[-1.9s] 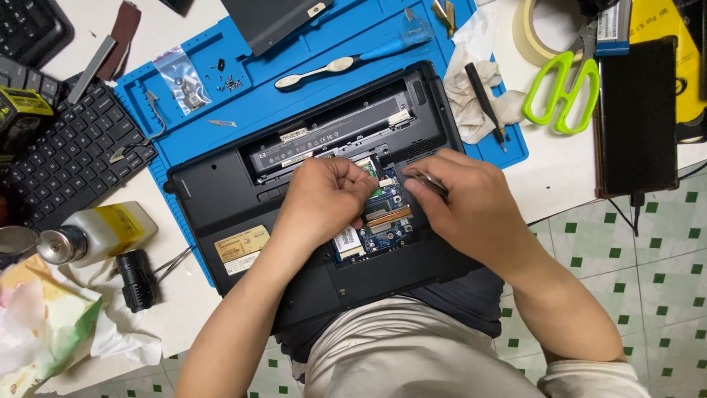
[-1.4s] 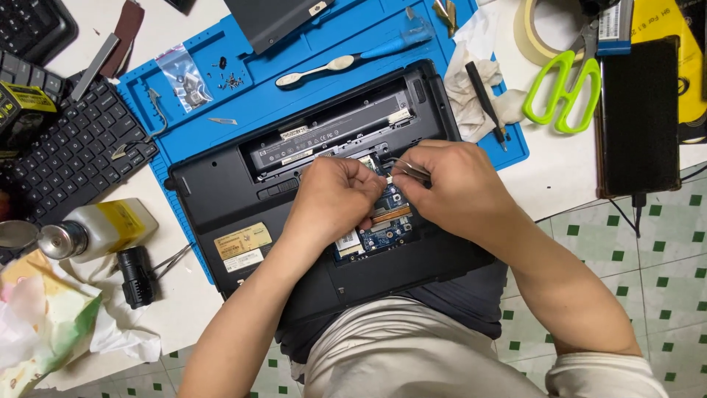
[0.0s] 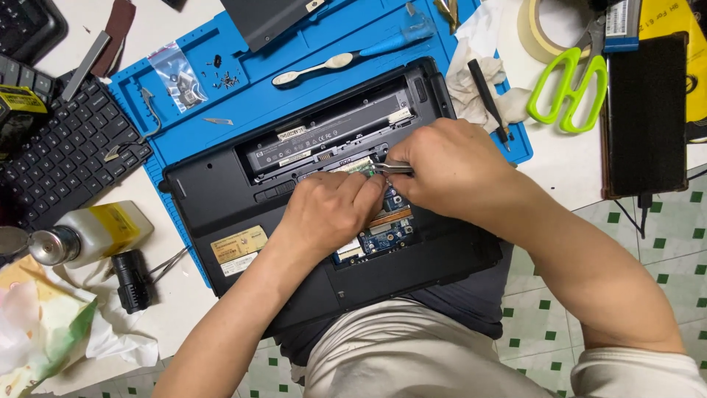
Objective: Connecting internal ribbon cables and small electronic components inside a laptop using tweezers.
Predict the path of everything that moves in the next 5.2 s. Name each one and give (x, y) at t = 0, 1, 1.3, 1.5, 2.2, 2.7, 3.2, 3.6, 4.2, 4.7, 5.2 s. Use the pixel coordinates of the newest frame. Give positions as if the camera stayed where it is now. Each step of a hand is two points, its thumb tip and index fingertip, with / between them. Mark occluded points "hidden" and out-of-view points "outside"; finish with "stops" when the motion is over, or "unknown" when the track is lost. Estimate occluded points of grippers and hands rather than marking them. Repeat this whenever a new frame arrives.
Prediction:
curved metal tweezers: (394, 168) (415, 153) (414, 153) (412, 151) (414, 149) (414, 148) (416, 147) (411, 153) (416, 151) (415, 151) (427, 153)
left hand: (382, 184)/(373, 187) (383, 184)/(370, 185) (379, 182)/(367, 185) (377, 185)/(366, 190) (379, 187)/(372, 188) (379, 185)/(374, 183) (382, 187)/(375, 181) (383, 190)/(379, 186) (386, 185)/(383, 182) (382, 184)/(379, 182) (348, 213)/(345, 204)
right hand: (399, 176)/(415, 184) (406, 167)/(408, 173) (405, 165)/(404, 172) (405, 164)/(402, 170) (403, 160)/(400, 163) (404, 158)/(398, 162) (404, 157)/(397, 158) (402, 160)/(395, 159) (404, 156)/(398, 156) (402, 155)/(396, 156) (423, 163)/(430, 154)

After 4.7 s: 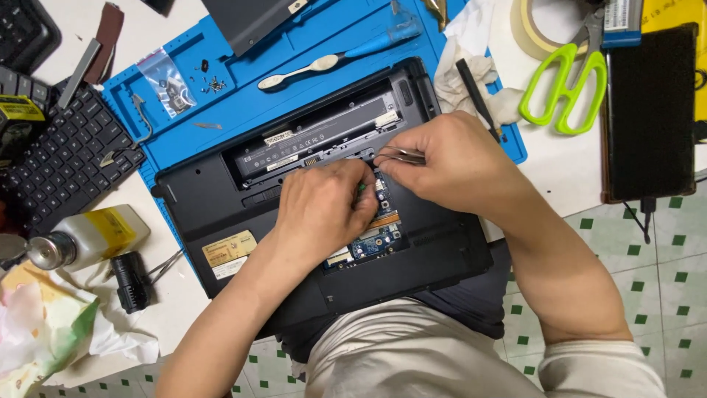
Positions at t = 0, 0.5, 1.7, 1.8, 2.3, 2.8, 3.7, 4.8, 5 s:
curved metal tweezers: (402, 156) (414, 158) (398, 180) (407, 179) (409, 177) (396, 179) (405, 181) (397, 170) (394, 173)
left hand: (369, 190)/(367, 188) (332, 221)/(329, 212) (208, 306)/(213, 296) (207, 304)/(213, 296) stops
right hand: (388, 161)/(382, 161) (409, 170)/(417, 160) (405, 188)/(426, 184) (401, 192)/(424, 184) (415, 184)/(435, 186) (400, 182)/(426, 191) (422, 185)/(433, 189) (409, 171)/(418, 184) (407, 174)/(420, 188)

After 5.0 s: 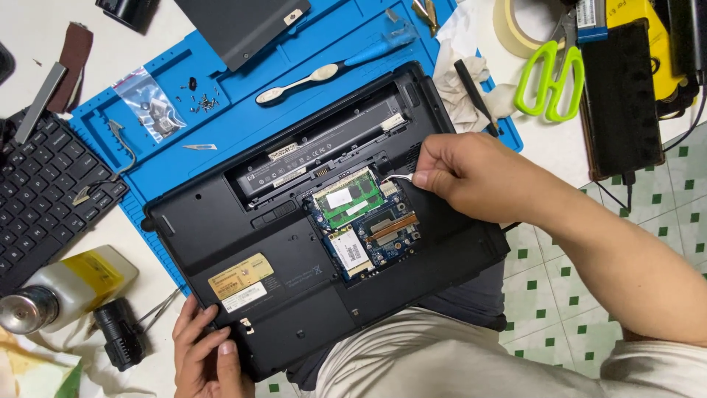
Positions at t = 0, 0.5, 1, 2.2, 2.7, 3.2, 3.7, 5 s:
curved metal tweezers: (404, 177) (405, 182) (407, 185) (415, 189) (449, 205) hidden hidden (468, 200)
left hand: (223, 339)/(228, 331) (224, 339)/(230, 332) (226, 329)/(230, 323) (361, 186)/(382, 178) (369, 179)/(385, 183) (391, 158)/(379, 174) (393, 151)/(380, 174) (384, 153)/(391, 170)
right hand: (417, 176)/(432, 188) (414, 181)/(431, 195) (421, 184)/(437, 182) (426, 192)/(435, 192) (462, 210)/(459, 202) (568, 254)/(571, 247) (533, 229)/(533, 225) (487, 198)/(481, 190)

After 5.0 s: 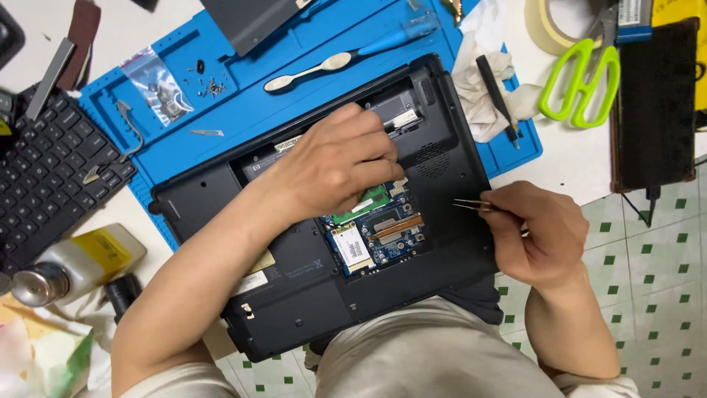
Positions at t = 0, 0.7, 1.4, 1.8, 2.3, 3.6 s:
curved metal tweezers: (477, 206) (465, 182) (456, 187) stops
left hand: (393, 152)/(399, 171) (395, 171)/(396, 178) (409, 175)/(387, 187) (413, 178)/(383, 192) (410, 173)/(382, 193) (412, 172)/(381, 189)
right hand: (498, 205)/(493, 197) (477, 185)/(476, 176) (472, 192)/(469, 179) stops

